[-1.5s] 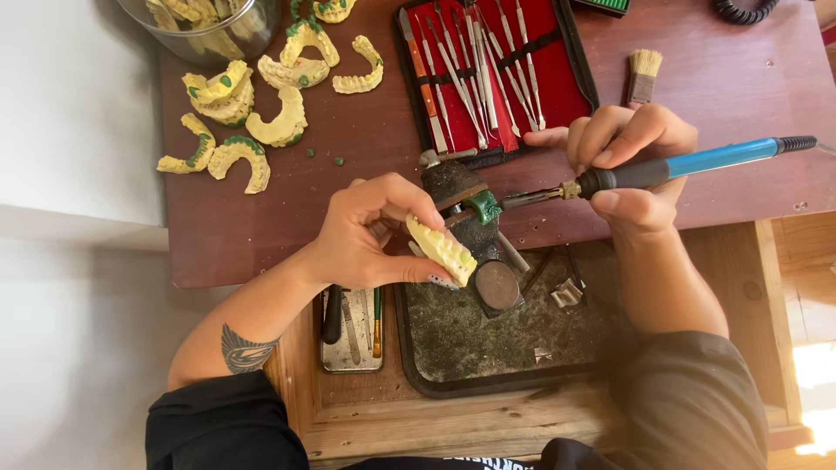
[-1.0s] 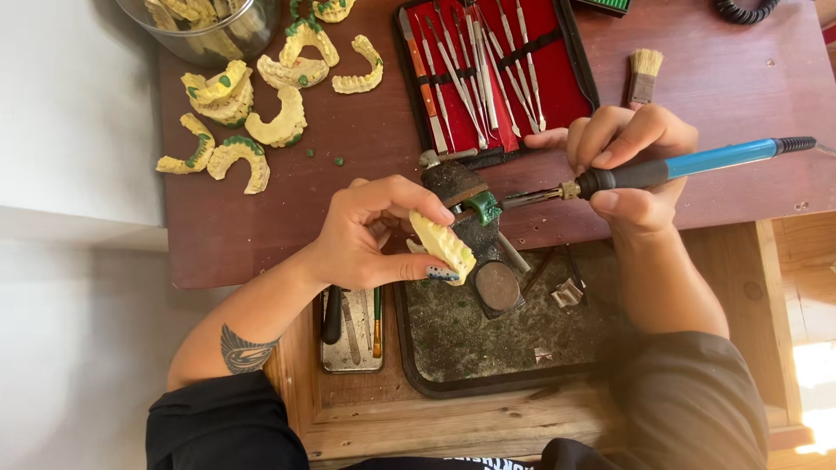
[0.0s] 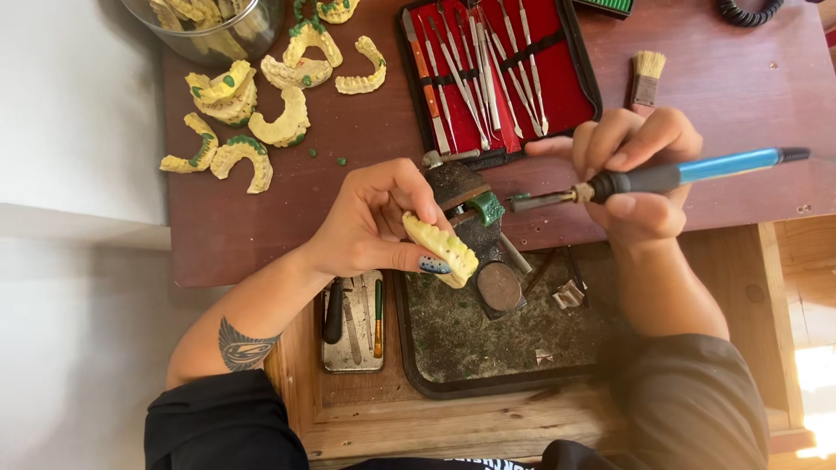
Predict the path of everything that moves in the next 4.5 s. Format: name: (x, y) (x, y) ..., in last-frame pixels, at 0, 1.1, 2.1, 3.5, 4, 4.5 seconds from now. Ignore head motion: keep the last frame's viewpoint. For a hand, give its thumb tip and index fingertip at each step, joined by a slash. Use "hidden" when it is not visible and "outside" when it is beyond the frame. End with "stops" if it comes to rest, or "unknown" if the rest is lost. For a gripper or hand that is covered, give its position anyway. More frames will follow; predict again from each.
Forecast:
right hand: (616, 197)/(624, 171) (580, 248)/(589, 212) (578, 247)/(587, 211) (576, 247)/(588, 211) (576, 247)/(587, 211) (583, 245)/(592, 211)

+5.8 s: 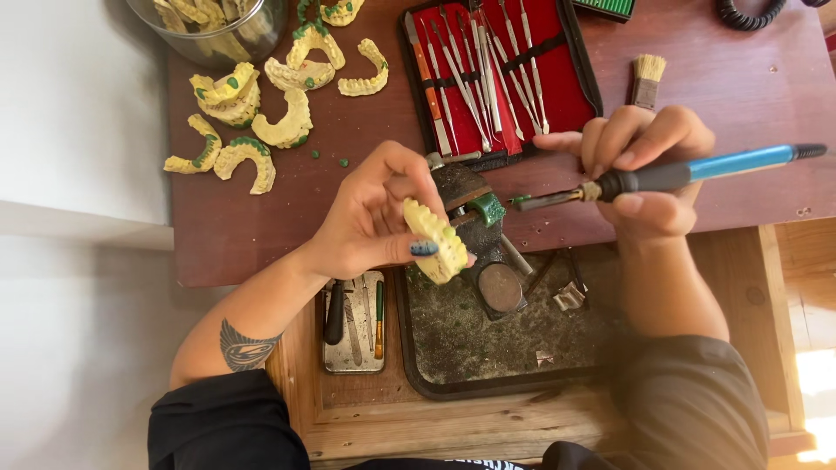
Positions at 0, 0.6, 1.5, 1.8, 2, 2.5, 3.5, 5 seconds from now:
left hand: (430, 246)/(424, 194) (434, 272)/(444, 207) (436, 257)/(445, 206) (433, 255)/(440, 207) stops
right hand: (624, 197)/(632, 171) (604, 193)/(616, 168) (603, 190)/(615, 166) (606, 190)/(619, 164) (603, 213)/(613, 181) (578, 244)/(594, 209) (574, 251)/(589, 217) (574, 251)/(593, 216)

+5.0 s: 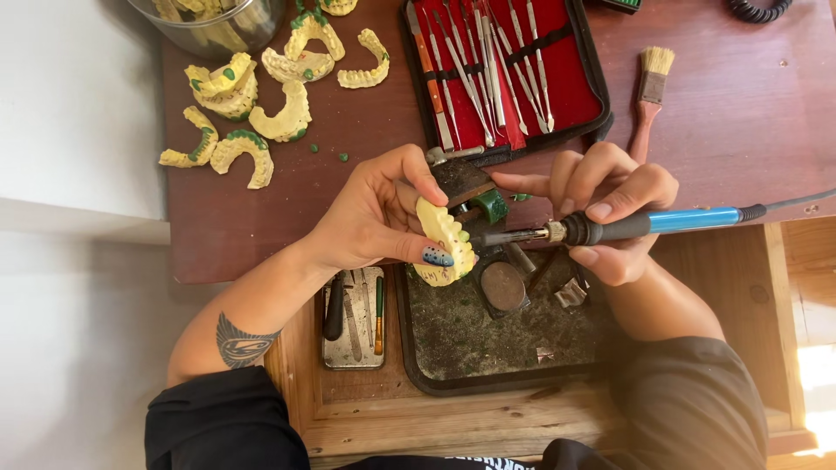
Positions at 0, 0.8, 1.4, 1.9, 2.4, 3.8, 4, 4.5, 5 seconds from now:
left hand: (437, 255)/(436, 204) (436, 257)/(435, 205) (434, 263)/(441, 210) (434, 277)/(439, 226) (442, 277)/(455, 227) (433, 283)/(439, 232) (425, 264)/(427, 226) (435, 265)/(447, 224) (435, 271)/(452, 229)
right hand: (580, 251)/(601, 215) (579, 249)/(602, 217) (590, 246)/(614, 213) (637, 200)/(652, 166) (614, 192)/(633, 163) (598, 193)/(606, 164) (590, 168)/(602, 144) (612, 178)/(624, 154) (609, 183)/(626, 157)

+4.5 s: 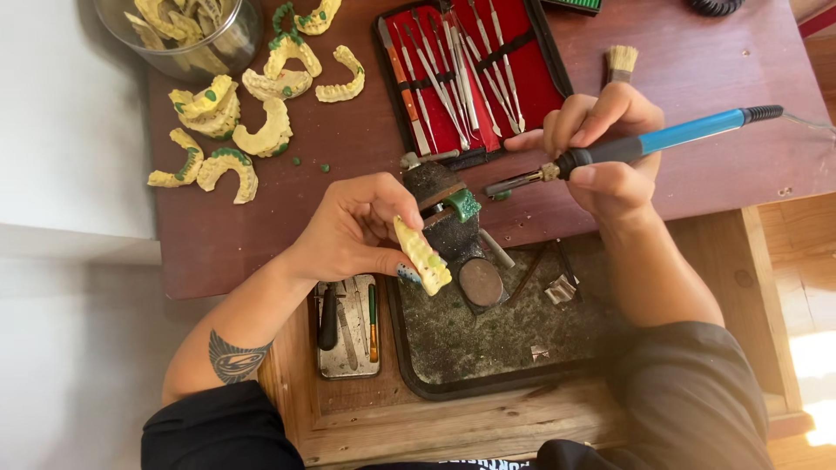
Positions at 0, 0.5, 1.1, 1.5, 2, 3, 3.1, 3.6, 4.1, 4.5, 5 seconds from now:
right hand: (577, 170)/(587, 145) (573, 175)/(588, 147) (572, 174)/(588, 147) (579, 171)/(591, 144) (559, 243)/(564, 206) (547, 254)/(555, 217) (546, 252)/(554, 219) (545, 251)/(556, 216) (547, 249)/(557, 211) stops

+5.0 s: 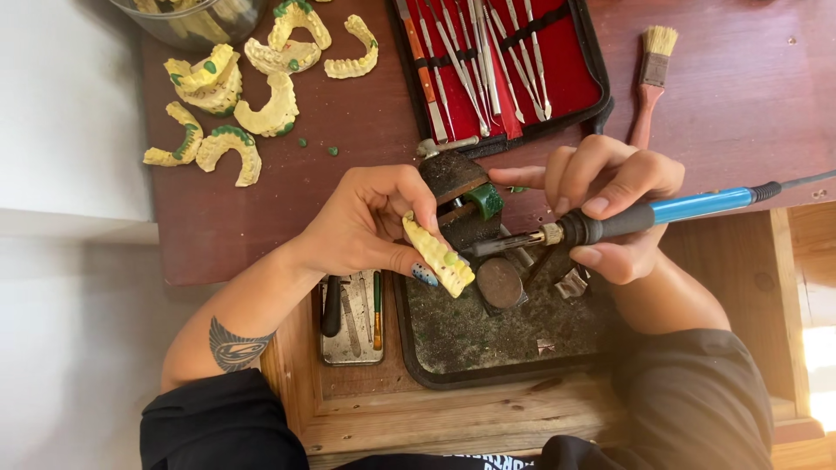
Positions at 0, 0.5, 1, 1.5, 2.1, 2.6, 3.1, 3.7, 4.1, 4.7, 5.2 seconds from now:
left hand: (420, 270)/(430, 229) (421, 270)/(431, 229) (417, 275)/(430, 213) (417, 279)/(421, 230) (429, 291)/(427, 245) (428, 287)/(424, 246) (436, 291)/(431, 255) (447, 286)/(433, 263) stops
right hand: (582, 254)/(597, 212) (582, 252)/(596, 214) (621, 205)/(638, 164) (611, 175)/(624, 145) (611, 173)/(625, 147) (611, 174)/(627, 146) (600, 231)/(604, 194) (582, 260)/(584, 209) (585, 258)/(586, 210) (588, 256)/(591, 210) (591, 252)/(593, 209)

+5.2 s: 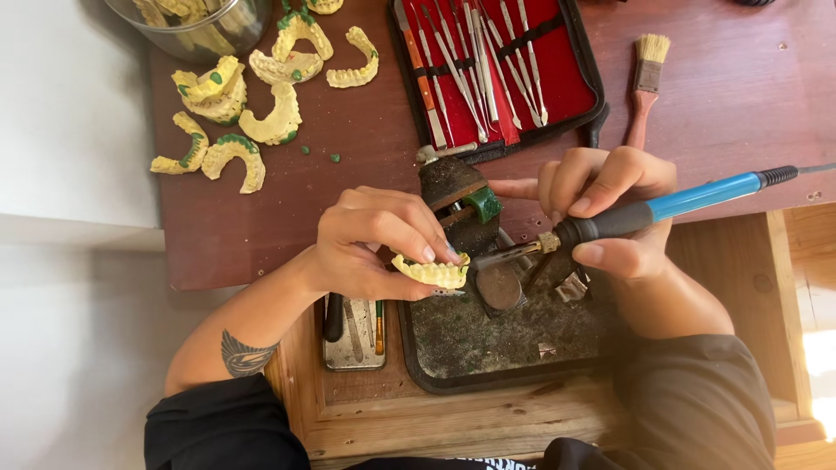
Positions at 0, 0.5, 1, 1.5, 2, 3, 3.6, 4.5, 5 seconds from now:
left hand: (447, 287)/(433, 264) (447, 287)/(433, 264) (447, 286)/(433, 264) (445, 285)/(431, 263) (434, 286)/(431, 250) (430, 267)/(441, 209) (426, 266)/(441, 206) (424, 268)/(438, 213) (423, 268)/(436, 214)
right hand: (586, 252)/(588, 210) (588, 245)/(592, 206) (589, 242)/(595, 202) (591, 239)/(597, 201) (595, 230)/(601, 196) (600, 175)/(617, 147) (601, 172)/(615, 147) (588, 243)/(593, 205) (588, 243)/(594, 209)

